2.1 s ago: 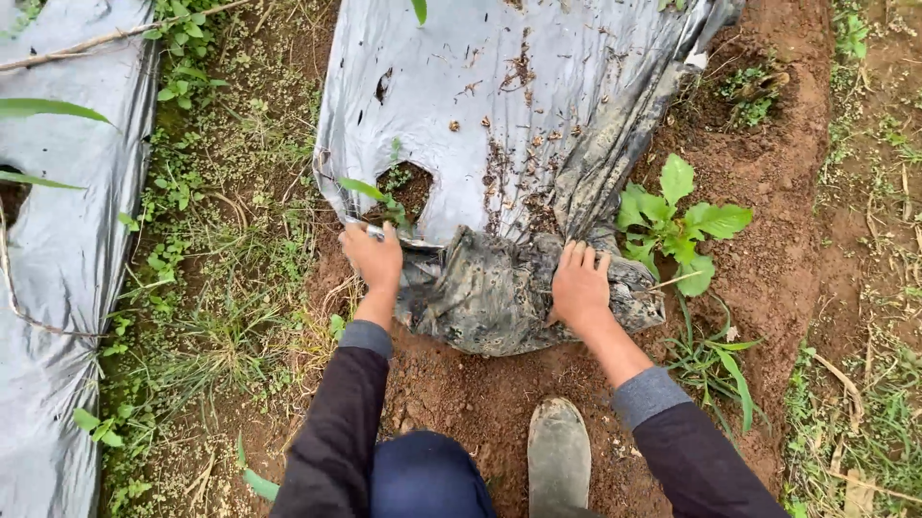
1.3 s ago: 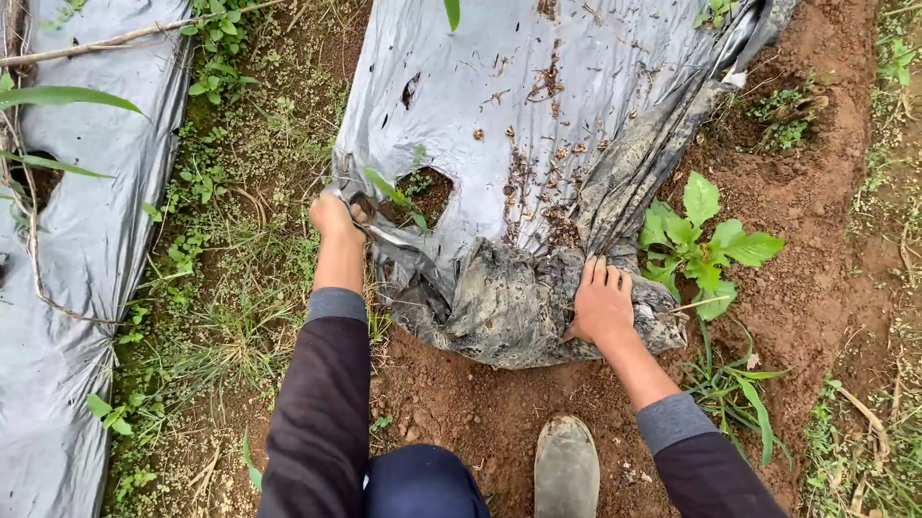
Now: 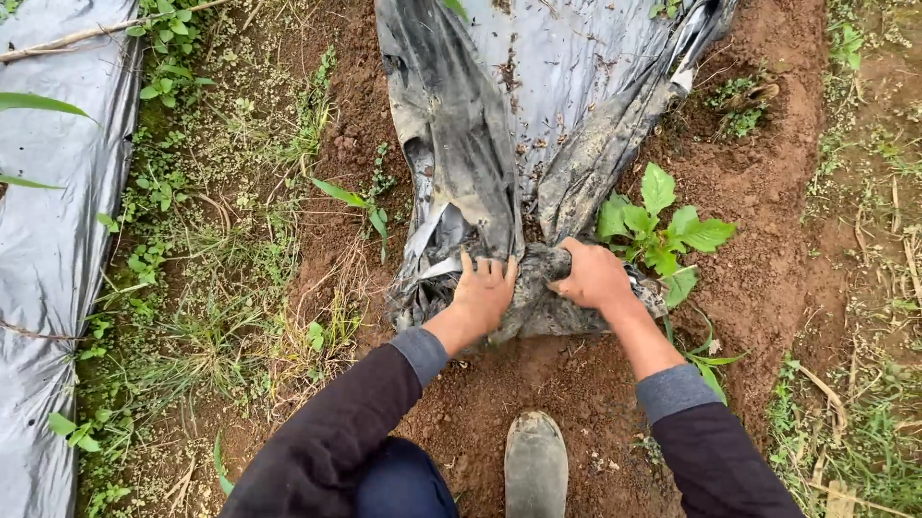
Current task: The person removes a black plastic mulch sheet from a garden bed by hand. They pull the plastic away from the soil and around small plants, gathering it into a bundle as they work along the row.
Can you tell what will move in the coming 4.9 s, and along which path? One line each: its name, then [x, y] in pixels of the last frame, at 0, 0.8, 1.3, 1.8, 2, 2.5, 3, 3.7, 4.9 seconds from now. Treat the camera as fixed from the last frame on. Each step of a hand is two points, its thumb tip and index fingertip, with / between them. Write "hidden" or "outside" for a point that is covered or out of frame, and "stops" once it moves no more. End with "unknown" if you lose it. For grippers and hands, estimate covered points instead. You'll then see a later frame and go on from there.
silver-black plastic mulch sheet: [519, 230] [528, 139] [528, 106] [535, 42] [540, 39] outside outside outside outside
left hand: [499, 330]/[513, 265] [508, 240]/[510, 159] [476, 195]/[500, 140] [522, 124]/[517, 45] [509, 108]/[520, 63] [528, 44]/outside [511, 21]/[517, 3] [522, 10]/[521, 5] outside
right hand: [552, 293]/[561, 253] [563, 201]/[548, 174] [566, 162]/[555, 132] [564, 111]/[551, 81] [570, 93]/[560, 57] [561, 77]/[566, 35] outside outside outside

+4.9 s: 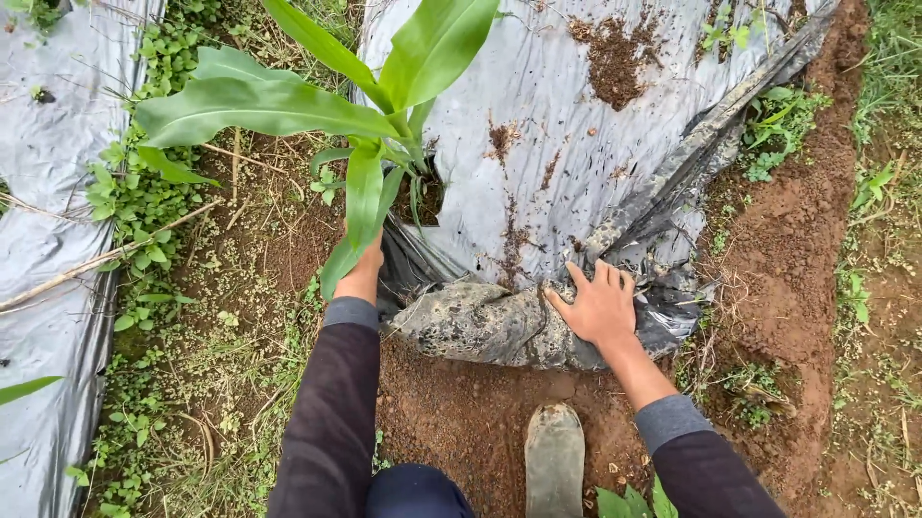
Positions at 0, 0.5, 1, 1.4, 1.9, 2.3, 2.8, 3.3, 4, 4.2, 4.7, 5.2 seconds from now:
silver-black plastic mulch sheet: [540, 252] [549, 244] [591, 220] [645, 233] [621, 197] [629, 151] [636, 109] [646, 28] [644, 31] outside outside outside
left hand: [374, 204]/[383, 193] [335, 144]/[347, 139] outside [647, 254]/[609, 228] [569, 234]/[577, 195] [592, 244]/[611, 168] [575, 221]/[608, 156] [601, 134]/[608, 85] [607, 2]/outside [653, 36]/outside [616, 43]/[625, 7] [624, 38]/outside
right hand: [545, 288]/[569, 262] [550, 340]/[564, 273] [591, 306]/[626, 245] [665, 307]/[665, 265] [621, 290]/[648, 225] [627, 222]/[626, 175] [656, 190]/[636, 159] [654, 113]/[657, 61] [631, 131]/[623, 86] [640, 89]/[628, 60] [655, 57]/outside outside

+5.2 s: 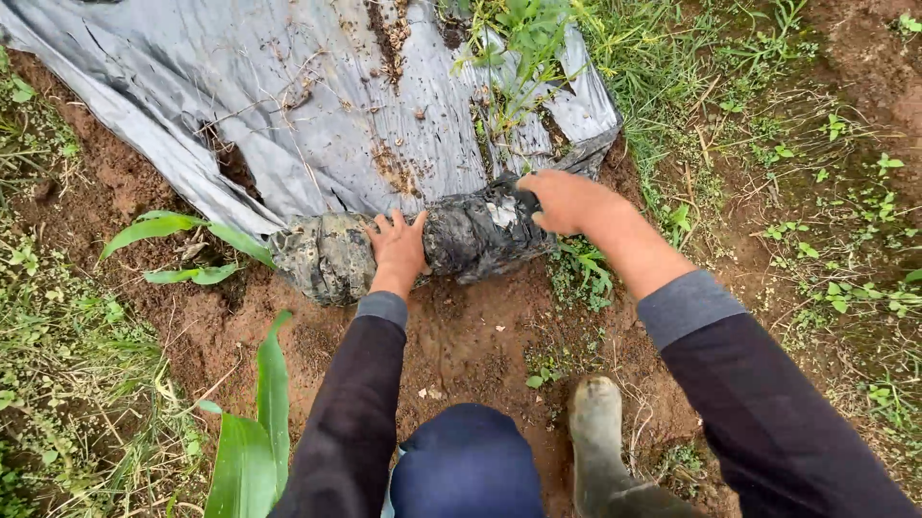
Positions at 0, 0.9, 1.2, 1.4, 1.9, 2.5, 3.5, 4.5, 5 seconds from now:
silver-black plastic mulch sheet: [403, 187] [401, 156] [402, 158] [402, 165] [407, 156] [404, 157] [398, 154] [393, 162] [385, 145]
left hand: [422, 265]/[422, 207] [421, 259]/[408, 206] [420, 260]/[406, 208] [420, 263]/[407, 211] [415, 263]/[403, 213] [416, 262]/[404, 213] [418, 260]/[406, 210] [415, 250]/[414, 196] [401, 203]/[382, 179]
right hand: [539, 209]/[517, 176] [547, 151]/[568, 148] [589, 129]/[589, 137] [556, 189]/[572, 205] [567, 152]/[594, 152] [630, 68]/[633, 67] [616, 41]/[620, 41] [544, 153]/[569, 136] [458, 239]/[440, 161]

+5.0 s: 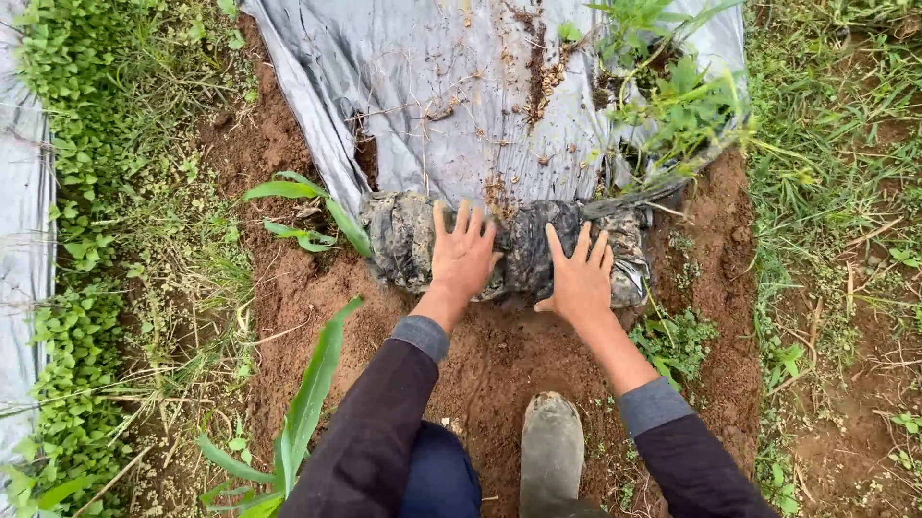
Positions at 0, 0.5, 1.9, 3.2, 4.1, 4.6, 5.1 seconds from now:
silver-black plastic mulch sheet: [504, 194] [483, 156] [484, 81] [503, 91] [495, 101] stops
left hand: [497, 253]/[488, 224] [385, 175]/[349, 210] [563, 185]/[540, 150] [565, 170]/[547, 148] stops
right hand: [537, 304]/[550, 226] [552, 235]/[543, 186] [626, 138]/[620, 136] [748, 98]/[749, 97] [748, 125]/[743, 122] [758, 118]/[752, 126] [764, 121]/[766, 112]

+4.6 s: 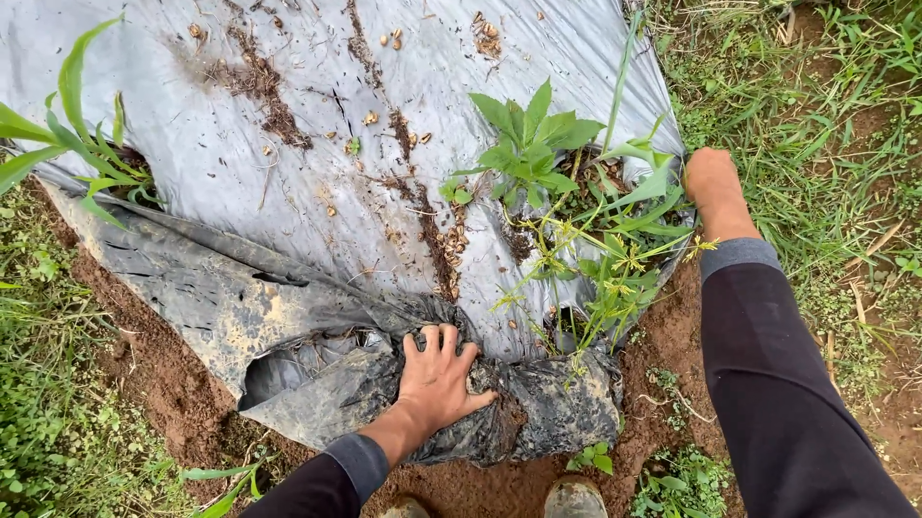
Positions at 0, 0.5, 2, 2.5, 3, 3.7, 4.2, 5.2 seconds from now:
silver-black plastic mulch sheet: [396, 281] [398, 277] [392, 272] [366, 316] [327, 326] [329, 343] [334, 297] [348, 292]
left hand: [497, 394]/[465, 351] [496, 391]/[465, 349] [493, 390]/[466, 342] [482, 395]/[454, 353] [440, 376]/[424, 334] [417, 340]/[443, 313] [384, 344]/[398, 323] [414, 364]/[420, 335]
right hand: [702, 179]/[696, 184] [709, 180]/[708, 164] [747, 86]/[737, 88] [616, 138]/[602, 135] [470, 317]/[480, 309] [452, 480]/[442, 435] [508, 312]/[522, 266] [667, 199]/[650, 195]

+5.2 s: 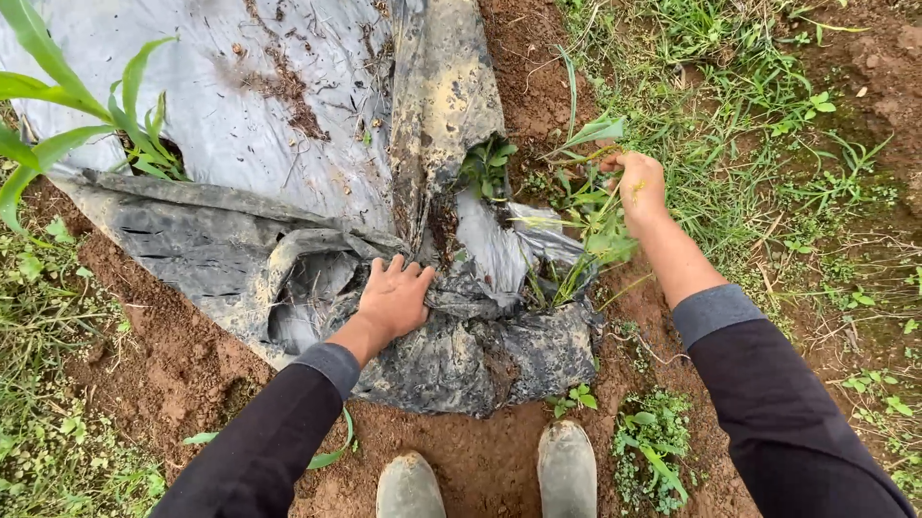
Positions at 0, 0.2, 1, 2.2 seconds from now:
silver-black plastic mulch sheet: [367, 245] [360, 246] [352, 249] [347, 275]
left hand: [424, 308]/[428, 283] [419, 308]/[412, 289] [411, 295]/[447, 229] [418, 361]/[425, 321]
right hand: [615, 160]/[603, 161] [606, 167]/[620, 152] [438, 274]/[436, 249] [595, 336]/[583, 333]

